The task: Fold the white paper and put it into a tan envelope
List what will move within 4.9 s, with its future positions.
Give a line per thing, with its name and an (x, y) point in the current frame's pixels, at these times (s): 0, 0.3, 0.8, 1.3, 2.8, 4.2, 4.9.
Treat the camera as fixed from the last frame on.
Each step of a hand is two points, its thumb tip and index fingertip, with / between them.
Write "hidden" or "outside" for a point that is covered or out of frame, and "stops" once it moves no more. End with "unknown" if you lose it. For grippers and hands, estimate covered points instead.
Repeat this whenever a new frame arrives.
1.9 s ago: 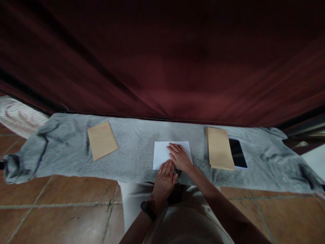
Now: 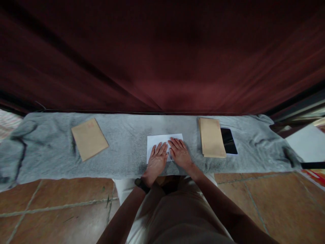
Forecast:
left hand: (166, 155)/(169, 146) (167, 165)/(169, 155) (166, 172)/(170, 164) (167, 172)/(170, 164) (172, 164)/(170, 151) (171, 166)/(171, 153) (161, 174)/(163, 161)
right hand: (171, 150)/(167, 142) (171, 150)/(168, 142) (169, 163)/(163, 159) (168, 149)/(164, 144) (175, 154)/(176, 144) (175, 154)/(177, 144) (184, 154)/(183, 145)

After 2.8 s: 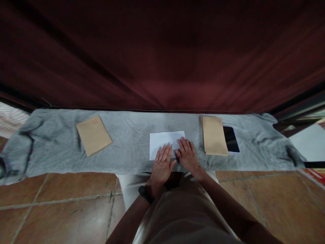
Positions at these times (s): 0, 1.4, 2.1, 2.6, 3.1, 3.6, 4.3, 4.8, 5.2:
left hand: (174, 161)/(173, 148) (173, 162)/(173, 149) (163, 170)/(165, 158) (166, 165)/(167, 151) (172, 145)/(169, 135) (169, 144)/(167, 135) (165, 149)/(167, 141) (168, 164)/(171, 157) (168, 165)/(172, 157)
right hand: (177, 151)/(179, 141) (178, 151)/(179, 141) (186, 151)/(185, 142) (181, 154)/(178, 144) (177, 155)/(175, 146) (174, 150)/(172, 142) (169, 151)/(170, 141) (168, 143)/(169, 134) (168, 137)/(169, 129)

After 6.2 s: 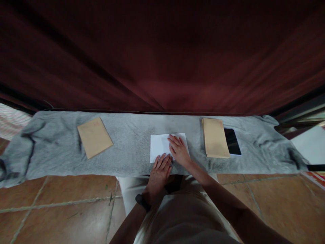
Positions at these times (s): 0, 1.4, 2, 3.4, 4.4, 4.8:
left hand: (170, 168)/(173, 159) (165, 146)/(163, 137) (165, 146)/(163, 137) (173, 173)/(175, 160) (173, 173)/(174, 161) (163, 174)/(162, 162)
right hand: (170, 146)/(167, 139) (171, 151)/(168, 144) (179, 146)/(180, 137) (183, 148)/(183, 139) (170, 147)/(167, 140) (169, 147)/(167, 139)

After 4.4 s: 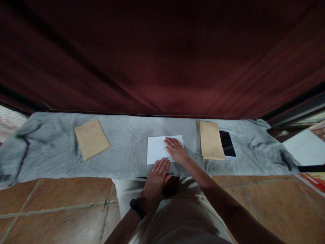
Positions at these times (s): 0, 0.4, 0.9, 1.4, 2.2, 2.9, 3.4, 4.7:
white folded paper: (166, 149) (166, 149) (166, 149) (166, 149) (166, 149) (166, 149) (166, 149) (170, 143)
left hand: (169, 175)/(171, 163) (160, 176)/(159, 164) (162, 150)/(159, 141) (161, 150)/(157, 140) (173, 150)/(169, 140) (166, 150)/(163, 140) (165, 150)/(163, 141) (155, 152)/(151, 142)
right hand: (167, 149)/(164, 142) (166, 149)/(164, 141) (166, 149)/(164, 141) (177, 148)/(176, 141) (182, 151)/(180, 143) (182, 152)/(181, 143) (168, 161)/(166, 151) (185, 142)/(187, 146)

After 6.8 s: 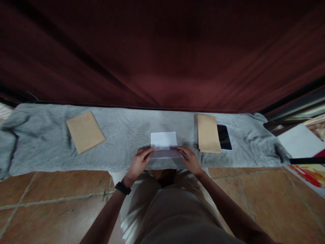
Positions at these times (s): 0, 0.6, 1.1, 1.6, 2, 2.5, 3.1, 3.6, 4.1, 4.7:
left hand: (149, 155)/(154, 149) (154, 146)/(149, 134) (154, 145)/(151, 136) (161, 152)/(162, 140) (161, 149)/(158, 137) (160, 142)/(155, 132) (165, 158)/(163, 145) (166, 160)/(165, 148) (167, 160)/(168, 149) (171, 159)/(171, 148)
right hand: (182, 155)/(176, 150) (178, 145)/(176, 143) (172, 147)/(170, 141) (161, 144)/(160, 137) (166, 144)/(167, 135) (169, 145)/(172, 135) (171, 145)/(172, 135) (169, 146)/(172, 135) (174, 137)/(175, 129) (175, 133)/(176, 126)

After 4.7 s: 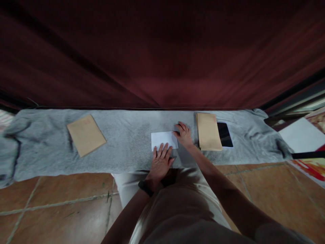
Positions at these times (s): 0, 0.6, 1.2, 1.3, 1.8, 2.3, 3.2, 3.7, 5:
left hand: (172, 158)/(172, 148) (178, 158)/(178, 148) (172, 154)/(168, 144) (170, 151)/(167, 141) (161, 144)/(156, 135) (171, 153)/(171, 142) (162, 160)/(160, 148) (172, 154)/(172, 144) (163, 146)/(158, 136)
right hand: (175, 132)/(176, 125) (173, 138)/(176, 129) (175, 132)/(177, 125) (173, 136)/(173, 129) (171, 144)/(172, 135) (172, 144)/(171, 136) (173, 157)/(169, 149) (175, 157)/(170, 149) (171, 141)/(170, 134)

